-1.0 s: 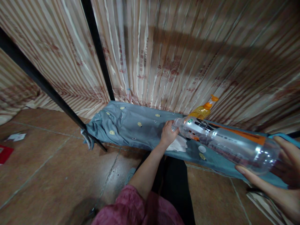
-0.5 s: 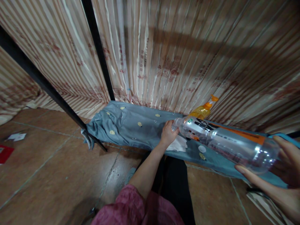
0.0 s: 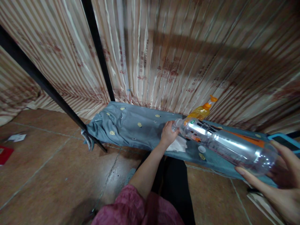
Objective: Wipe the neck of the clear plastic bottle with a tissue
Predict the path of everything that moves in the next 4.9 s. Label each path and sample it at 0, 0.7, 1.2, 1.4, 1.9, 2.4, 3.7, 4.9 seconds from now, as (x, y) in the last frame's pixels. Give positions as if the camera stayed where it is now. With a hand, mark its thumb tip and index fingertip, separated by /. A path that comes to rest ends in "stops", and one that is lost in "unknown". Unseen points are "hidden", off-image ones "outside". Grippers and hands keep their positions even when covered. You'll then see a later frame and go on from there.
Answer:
large clear plastic bottle with orange and silver label: (226, 143) (225, 144) (211, 147) (210, 148) (216, 146) (222, 144) (228, 141) (228, 138)
right hand: (235, 171)/(271, 143) (233, 166)/(268, 144) (229, 164)/(231, 154) (227, 163)/(226, 154) unknown

